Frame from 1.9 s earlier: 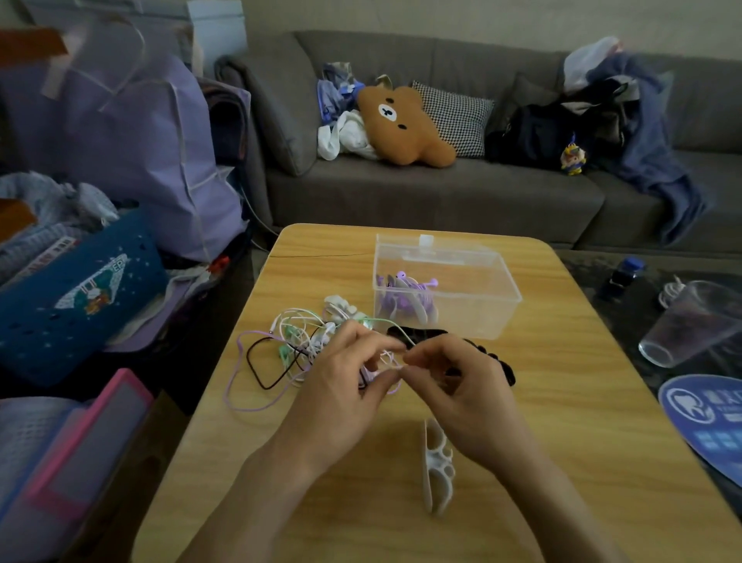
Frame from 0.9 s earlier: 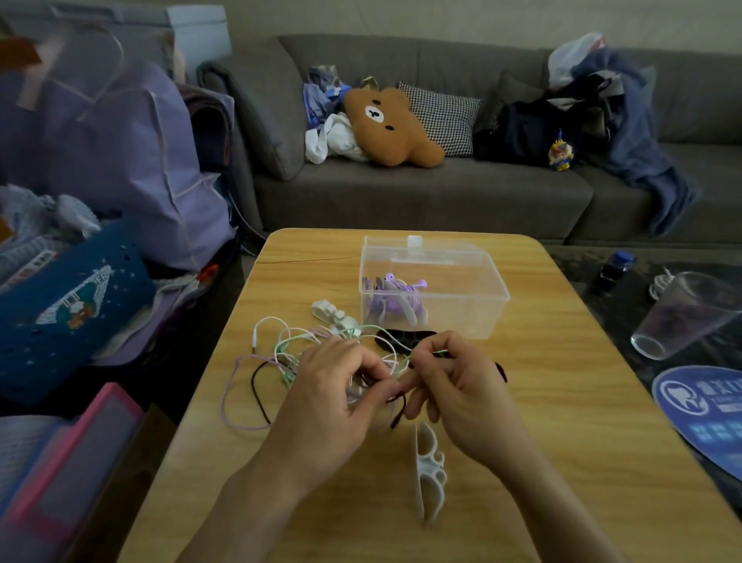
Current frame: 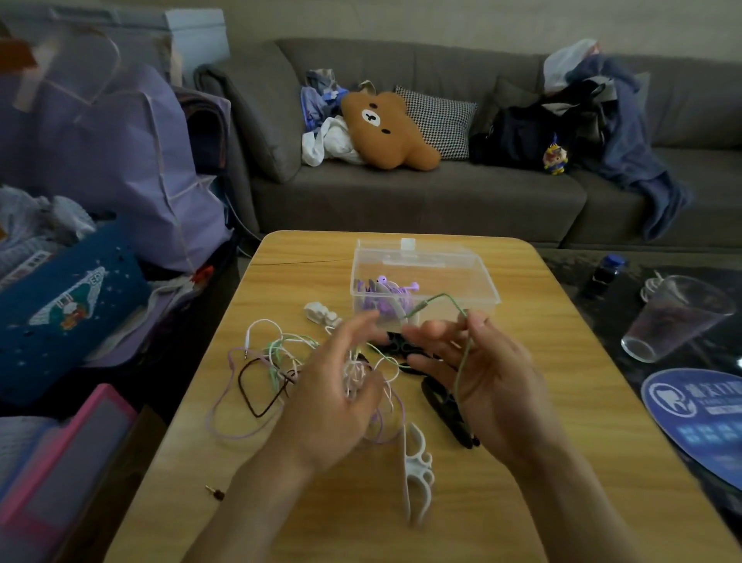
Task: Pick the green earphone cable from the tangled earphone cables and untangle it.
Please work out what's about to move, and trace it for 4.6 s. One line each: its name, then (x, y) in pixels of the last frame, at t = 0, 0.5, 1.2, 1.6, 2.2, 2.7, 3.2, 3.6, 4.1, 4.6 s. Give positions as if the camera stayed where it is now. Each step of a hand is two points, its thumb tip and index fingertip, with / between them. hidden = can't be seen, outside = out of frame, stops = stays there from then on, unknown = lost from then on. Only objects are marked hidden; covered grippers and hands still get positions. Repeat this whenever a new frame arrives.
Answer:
green earphone cable: (464, 337) (466, 319) (390, 411) (397, 373) (441, 342) (458, 329) (457, 339) (473, 319) (425, 375) (427, 417)
tangled bunch of earphone cables: (296, 377) (315, 391) (311, 400) (307, 384) (360, 396) (365, 391) (394, 403) (351, 403) (363, 407) (378, 404)
left hand: (383, 367)/(387, 318) (348, 353)/(345, 337) (294, 318)/(291, 324) (285, 324)/(279, 308) (389, 363)/(389, 351) (347, 349)/(320, 298) (423, 353)/(425, 353) (373, 350)/(375, 343) (382, 346)/(380, 342) (397, 384)/(390, 333)
right hand: (465, 317)/(447, 324) (519, 302)/(527, 327) (416, 453)/(408, 385) (431, 368)/(417, 358) (506, 304)/(481, 307) (525, 303)/(504, 301) (518, 300)/(492, 295) (553, 294)/(529, 283) (449, 326)/(464, 293) (400, 374)/(410, 375)

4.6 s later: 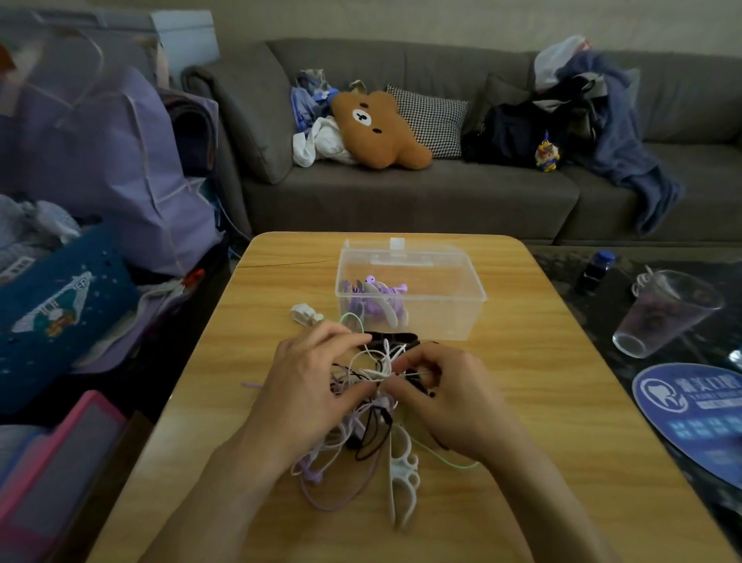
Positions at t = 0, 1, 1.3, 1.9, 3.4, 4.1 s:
green earphone cable: (412, 418) (393, 360) (391, 372) (407, 390) (397, 372) (432, 385)
tangled bunch of earphone cables: (359, 406) (360, 401) (369, 413) (362, 430) (310, 386) (336, 407)
left hand: (382, 384)/(375, 333) (352, 339)/(358, 339) (370, 359)/(371, 349) (363, 359)/(380, 353) (376, 389)/(374, 347) (328, 372)/(368, 339)
right hand: (384, 374)/(395, 375) (391, 350)/(399, 357) (395, 359)/(405, 367) (382, 381)/(394, 387) (403, 347)/(400, 353) (437, 318)/(428, 328)

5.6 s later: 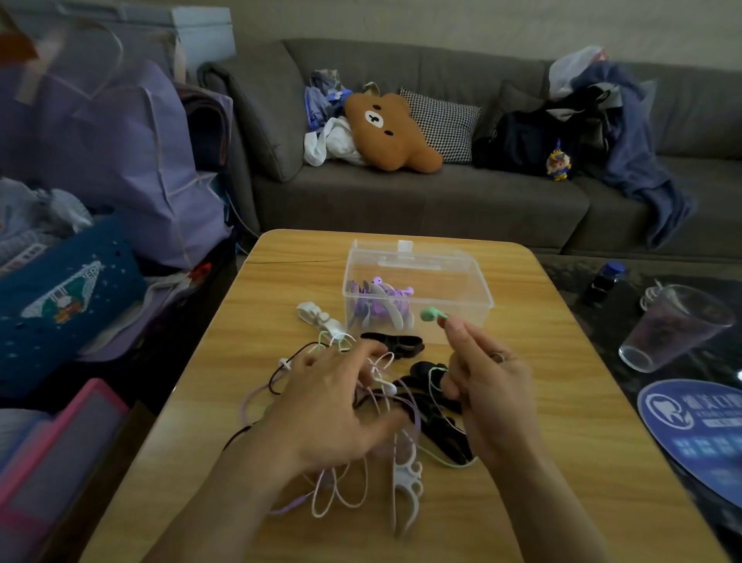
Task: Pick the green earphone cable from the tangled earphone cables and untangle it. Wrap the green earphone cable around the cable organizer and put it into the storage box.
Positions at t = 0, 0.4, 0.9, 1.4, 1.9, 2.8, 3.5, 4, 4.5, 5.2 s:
green earphone cable: (438, 383) (402, 414) (469, 397) (430, 339) (509, 335) (420, 339) (469, 317) (476, 348) (472, 348) (483, 368)
tangled bunch of earphone cables: (342, 412) (317, 396) (319, 389) (282, 396) (312, 409) (326, 415) (307, 365) (338, 368) (299, 368) (291, 368)
left hand: (415, 410)/(394, 348) (322, 361)/(309, 353) (321, 366)/(333, 324) (389, 368)/(393, 349) (343, 351)/(343, 361) (368, 371)/(364, 358) (288, 311)/(280, 323) (305, 310)/(264, 278) (394, 357)/(396, 359) (377, 362)/(400, 351)
right hand: (453, 328)/(434, 324) (389, 398)/(400, 381) (371, 383)/(394, 395) (441, 321)/(429, 339) (568, 311)/(548, 313) (430, 335)/(420, 322) (510, 310)/(487, 308) (518, 300)/(496, 340) (540, 303)/(546, 349) (381, 377)/(382, 335)

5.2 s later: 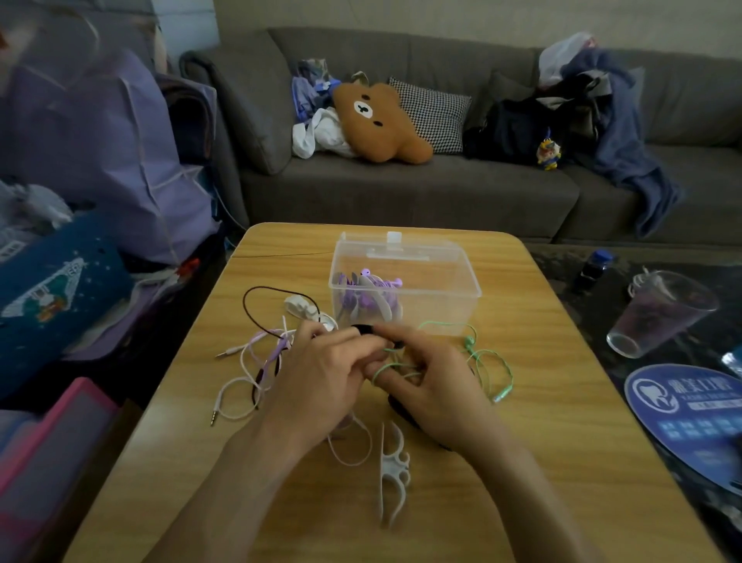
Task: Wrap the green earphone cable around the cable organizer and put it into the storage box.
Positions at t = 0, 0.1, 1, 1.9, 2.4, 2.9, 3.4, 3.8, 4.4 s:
green earphone cable: (470, 358) (470, 357) (487, 342) (458, 369) (393, 345) (467, 363) (469, 366) (454, 366) (391, 361)
tangled bunch of earphone cables: (276, 362) (276, 362) (285, 367) (283, 347) stops
left hand: (364, 354)/(387, 343) (365, 356)/(385, 344) (269, 320)/(265, 319) (321, 343)/(332, 366) (380, 367)/(388, 371) (357, 335)/(366, 334) (340, 327)/(343, 314) (336, 321)/(353, 302) (361, 346)/(360, 376)
right hand: (367, 368)/(368, 327) (374, 363)/(369, 340) (507, 297)/(503, 297) (537, 338)/(548, 298) (402, 344)/(392, 330) (378, 352)/(376, 378) (361, 366)/(361, 372) (353, 362)/(348, 360) (379, 362)/(391, 355)

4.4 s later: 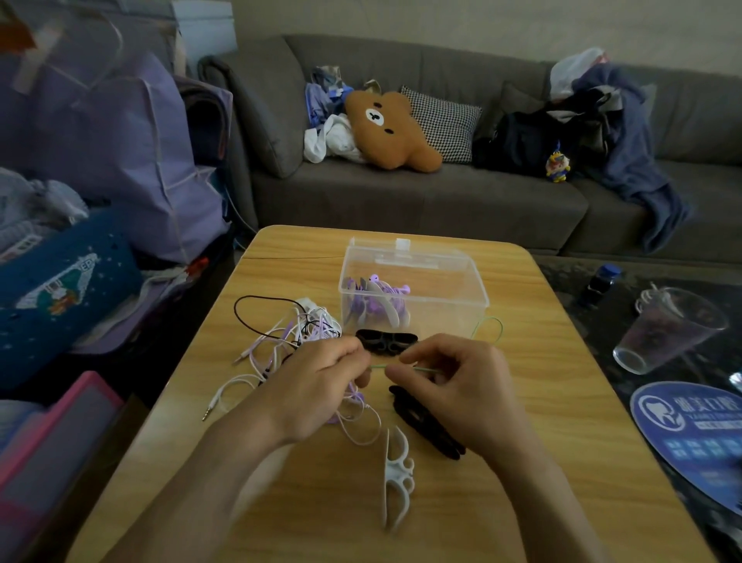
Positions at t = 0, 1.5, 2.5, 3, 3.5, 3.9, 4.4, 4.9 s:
green earphone cable: (400, 367) (409, 346) (410, 347) (411, 367) (407, 367) (377, 363) (387, 355) (375, 350)
left hand: (370, 351)/(368, 380) (360, 348)/(348, 393) (352, 330)/(383, 341) (344, 321)/(355, 296) (337, 305)/(324, 292) (358, 367)/(371, 379) (362, 355)/(361, 376) (349, 330)/(363, 309)
right hand: (387, 368)/(399, 361) (434, 322)/(413, 352) (455, 319)/(439, 353) (334, 396)/(356, 423) (326, 412)/(322, 423) (374, 363)/(364, 376) (421, 333)/(413, 346) (345, 393)/(337, 397)

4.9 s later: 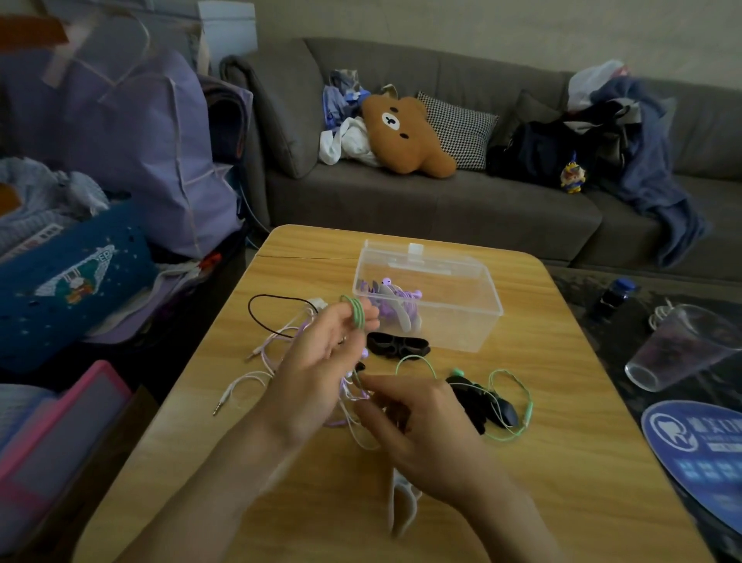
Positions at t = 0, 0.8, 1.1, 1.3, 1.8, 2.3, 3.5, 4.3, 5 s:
green earphone cable: (388, 354) (347, 332) (379, 345) (399, 378) (362, 330) (398, 373) (412, 329) (358, 330) (376, 336)
black cable organizer: (493, 404) (493, 404) (493, 404) hidden hidden hidden (487, 399) (473, 408) (487, 391)
left hand: (364, 333)/(378, 312) (308, 306)/(347, 297) (389, 356)/(398, 350) (394, 358)/(379, 399) (325, 303)/(362, 337) (401, 373)/(404, 398) (301, 291)/(311, 333) (225, 270)/(250, 300) (257, 276)/(272, 305)
right hand: (357, 395)/(349, 399) (366, 386)/(357, 386) (378, 382)/(374, 395) (394, 381)/(402, 369) (416, 361)/(412, 376) (384, 394)/(387, 414) (504, 357)/(495, 350) (451, 370)/(451, 370) (507, 324)/(493, 328)

